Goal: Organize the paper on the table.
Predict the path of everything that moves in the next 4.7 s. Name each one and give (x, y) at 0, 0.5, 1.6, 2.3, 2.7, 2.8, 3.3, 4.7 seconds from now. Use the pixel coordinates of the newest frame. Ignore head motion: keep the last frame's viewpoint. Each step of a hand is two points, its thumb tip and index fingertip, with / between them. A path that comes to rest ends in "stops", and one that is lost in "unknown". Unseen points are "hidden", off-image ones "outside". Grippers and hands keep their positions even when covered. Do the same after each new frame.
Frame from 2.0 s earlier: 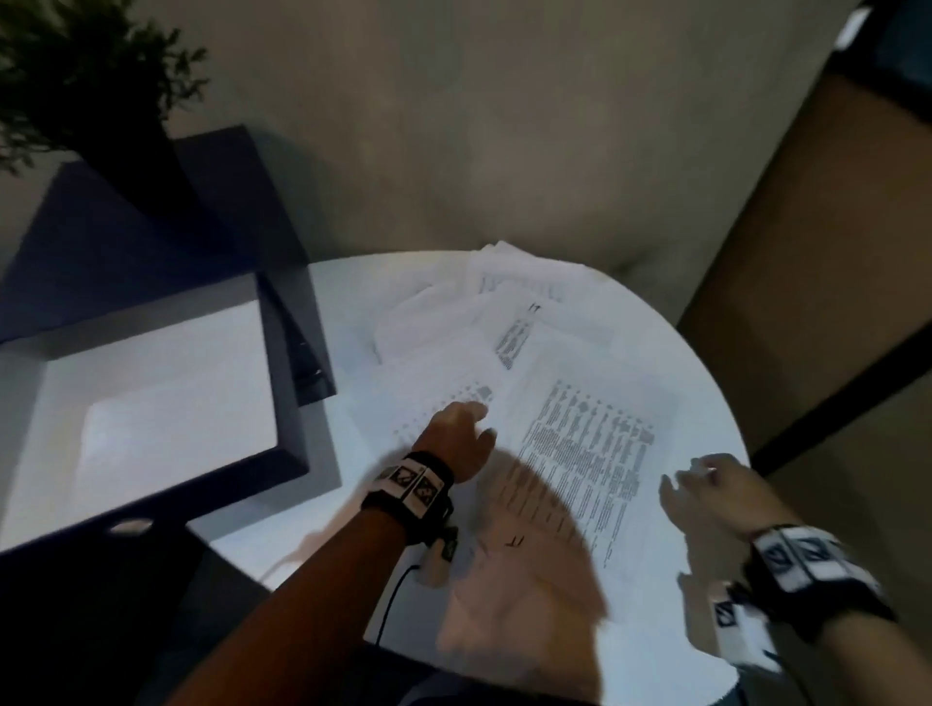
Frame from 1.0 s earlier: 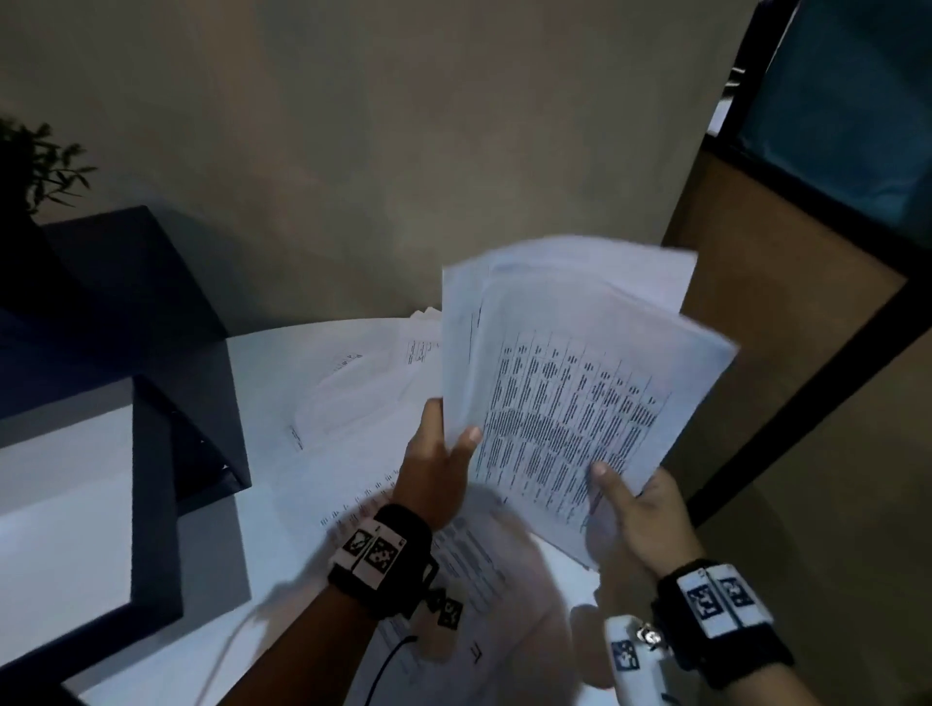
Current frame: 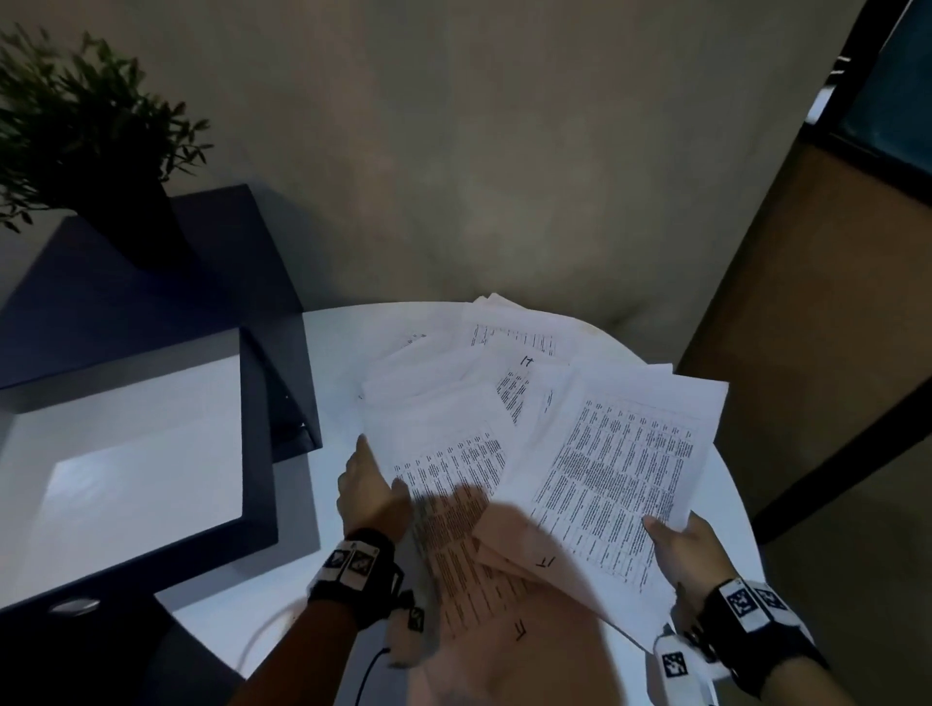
stack of printed papers: (604, 488) (607, 494) (601, 513) (599, 508) (598, 506) (597, 506) (597, 508) (595, 523)
printed sheets marked IT: (459, 502) (454, 502) (595, 503) hidden hidden hidden hidden hidden
printed sheets marked IT: (517, 386) (517, 386) (517, 386) (517, 386) (493, 415) (497, 419) (511, 330) (602, 517)
printed sheets marked IT: hidden hidden (421, 395) (421, 395) (421, 395) (421, 395) hidden (449, 433)
left hand: (396, 484)/(362, 445) (396, 482)/(384, 478) (538, 460)/(518, 438) (445, 429)/(437, 422) (452, 431)/(448, 426) (465, 441)/(452, 444) (440, 367)/(437, 357) (411, 450)/(371, 434)
right hand: (639, 501)/(654, 518) (650, 517)/(666, 518) (676, 486)/(644, 496) (629, 514)/(650, 505) (627, 517)/(637, 511) (626, 518)/(635, 519) (631, 521)/(638, 504) (634, 526)/(686, 551)

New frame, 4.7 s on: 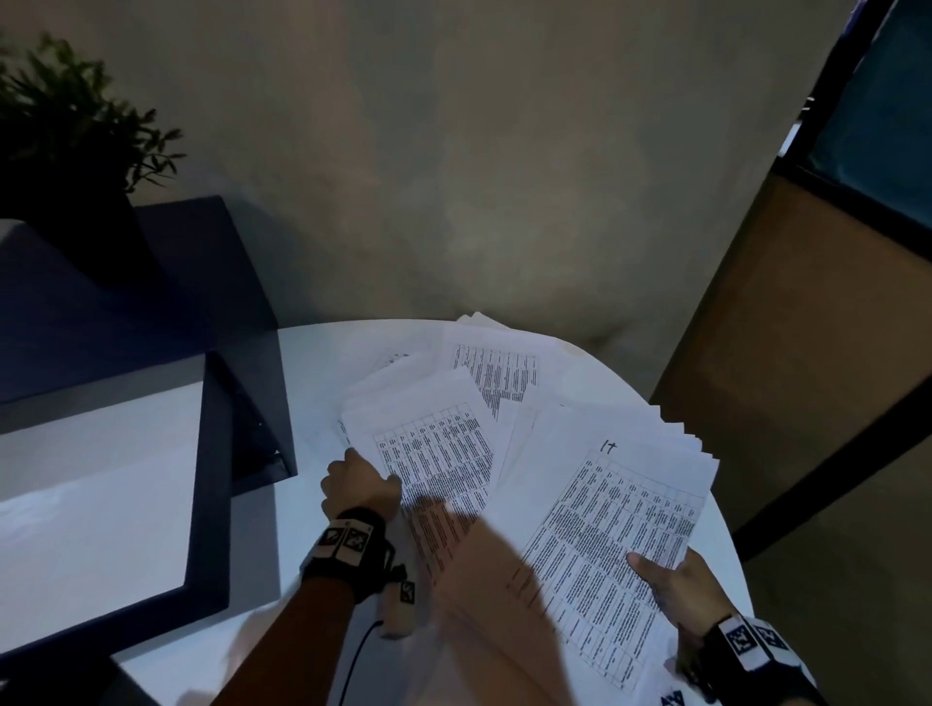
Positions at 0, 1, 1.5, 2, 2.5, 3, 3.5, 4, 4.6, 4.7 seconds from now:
printed sheets marked IT: (434, 459) (444, 458) (450, 458) (450, 325) (572, 541) (565, 550) (567, 551) (569, 553) hidden hidden
printed sheets marked IT: hidden (351, 424) (351, 424) (351, 424) (351, 424) (440, 452) (440, 447) (365, 266) (571, 554) (572, 565)
left hand: (394, 477)/(351, 460) (409, 482)/(379, 459) (420, 475)/(383, 443) (395, 350)/(392, 337) (517, 490)/(508, 468) (401, 459)/(347, 455) (395, 436)/(382, 431) (296, 280)/(291, 269) (517, 478)/(494, 458) (505, 498)/(498, 471)
right hand: (623, 555)/(677, 581) (624, 561)/(650, 589) (623, 555)/(640, 562) (626, 553)/(642, 533) (632, 528)/(624, 543) (620, 560)/(660, 570) (618, 562)/(639, 577) (621, 562)/(629, 545) (678, 512)/(649, 517) (637, 520)/(637, 520)

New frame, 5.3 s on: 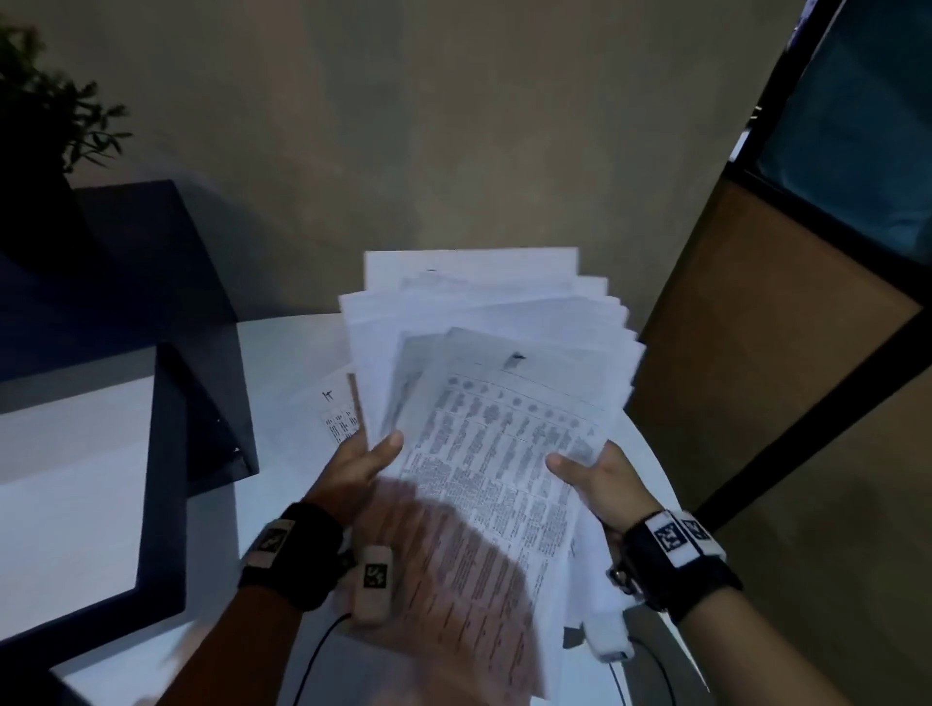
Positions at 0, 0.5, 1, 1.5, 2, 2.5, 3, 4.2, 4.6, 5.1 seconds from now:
stack of printed papers: (481, 473) (369, 478) (367, 487) (369, 489) (374, 481) (460, 424) (528, 395) (532, 471) (580, 509) (527, 514)
printed sheets marked Task List: (464, 367) (464, 367) (430, 365) (514, 350) (356, 474) (440, 429) (516, 400) (529, 463) hidden hidden
printed sheets marked IT: (411, 453) (411, 453) (411, 453) (411, 453) (411, 453) (411, 453) (411, 453) (347, 363) (506, 407) (539, 498)
left hand: (405, 440)/(405, 421) (311, 483)/(303, 494) (315, 476)/(307, 490) (314, 476)/(311, 490) (325, 468)/(316, 492) (403, 427)/(386, 435) (454, 431)/(434, 413) (281, 390)/(282, 377) (430, 404)/(415, 386) (484, 454)/(455, 433)
right hand: (537, 449)/(533, 421) (506, 434)/(505, 434) (488, 400)/(497, 398) (586, 394)/(592, 380) (447, 474)/(450, 464) (512, 426)/(515, 389) (548, 452)/(553, 432) (571, 505)/(574, 481) (578, 493)/(572, 494) (558, 508)/(597, 493)

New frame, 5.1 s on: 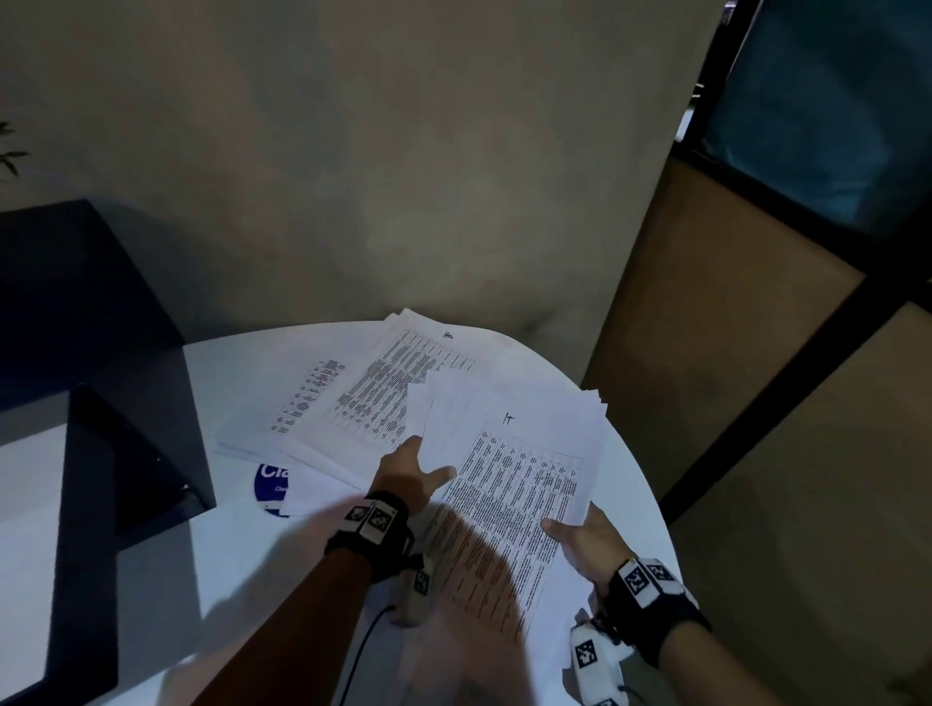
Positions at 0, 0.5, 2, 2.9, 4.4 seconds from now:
stack of printed papers: (502, 517) (502, 516) (503, 559) (507, 489) (513, 520)
printed sheets marked HR: (396, 386) (395, 373) (489, 459) (504, 484) hidden
printed sheets with table: (299, 400) (299, 400) (299, 400) (337, 422) (439, 281)
left hand: (452, 463)/(422, 442) (380, 434)/(334, 406) (426, 474)/(402, 450) (305, 435)/(243, 464) (339, 292)/(324, 281)
right hand: (532, 508)/(572, 486) (536, 507)/(561, 500) (565, 473)/(549, 494) (536, 513)/(557, 494) (539, 501)/(544, 493)

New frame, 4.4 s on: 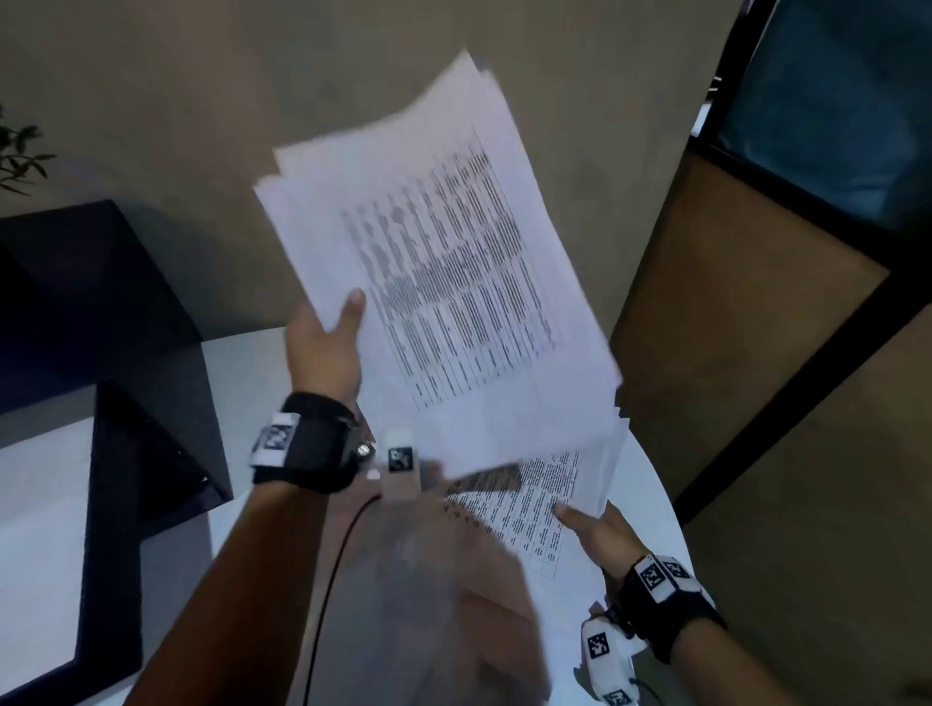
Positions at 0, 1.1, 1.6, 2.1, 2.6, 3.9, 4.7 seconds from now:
stack of printed papers: (524, 517) (515, 475) (512, 494) (514, 468) (512, 341) (516, 383) (501, 391)
printed sheets with table: (451, 277) (513, 460) hidden hidden hidden hidden hidden
printed sheets marked Admin: hidden (391, 378) (446, 255) (514, 464) (513, 341) hidden hidden
left hand: (353, 289)/(339, 278) (342, 409)/(334, 402) (384, 328)/(371, 317) (443, 481)/(414, 460) (444, 382)/(417, 348) (428, 395)/(391, 361) (436, 407)/(411, 372)
right hand: (550, 498)/(555, 490) (551, 499)/(570, 500) (557, 485)/(566, 495) (550, 507)/(562, 486) (567, 411)/(578, 380) (573, 427)/(579, 400) (555, 435)/(582, 395)

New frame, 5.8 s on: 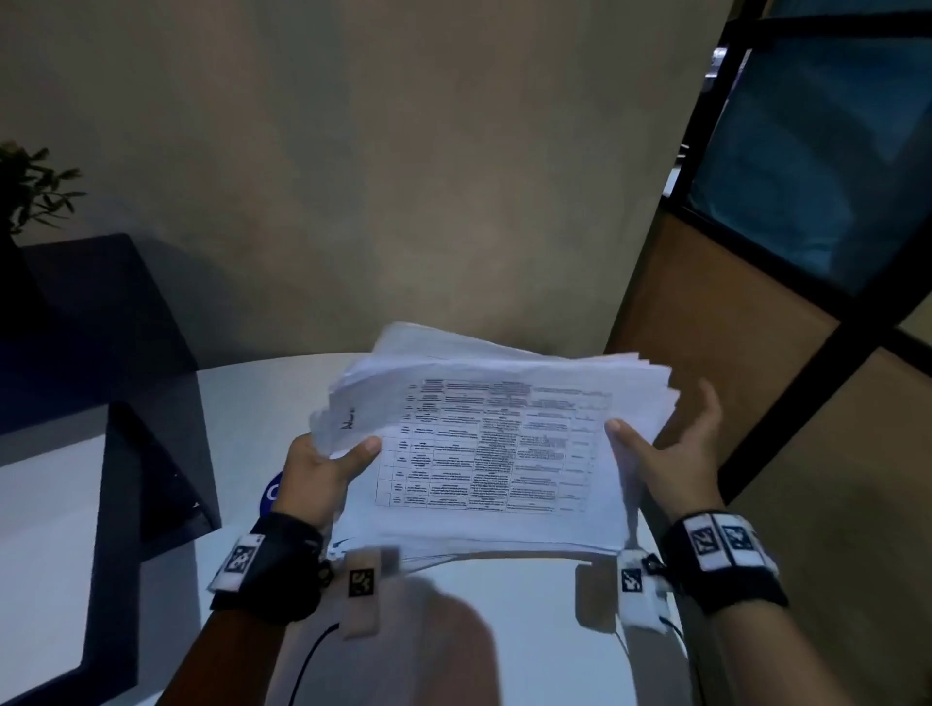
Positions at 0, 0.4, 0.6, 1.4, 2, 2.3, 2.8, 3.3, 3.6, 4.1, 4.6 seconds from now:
stack of printed papers: (492, 448) (490, 442) (484, 459) (487, 458) (488, 458) (491, 441) (486, 459) (487, 465) (489, 464) (479, 465) (489, 460)
left hand: (385, 439)/(378, 410) (387, 464)/(370, 415) (390, 490)/(376, 445) (400, 474)/(371, 433) (398, 450)/(370, 416) (394, 430)/(386, 402) (389, 444)/(378, 415) (376, 405)/(362, 396) (370, 396)/(368, 399) (325, 388)/(346, 392) (395, 444)/(361, 403)
right hand: (611, 422)/(683, 376) (576, 468)/(594, 446) (572, 506)/(590, 475) (572, 500)/(592, 461) (584, 491)/(607, 451) (593, 452)/(604, 429) (587, 464)/(600, 444) (606, 441)/(620, 428) (613, 418)/(613, 430) (615, 425)/(624, 424) (588, 472)/(621, 434)

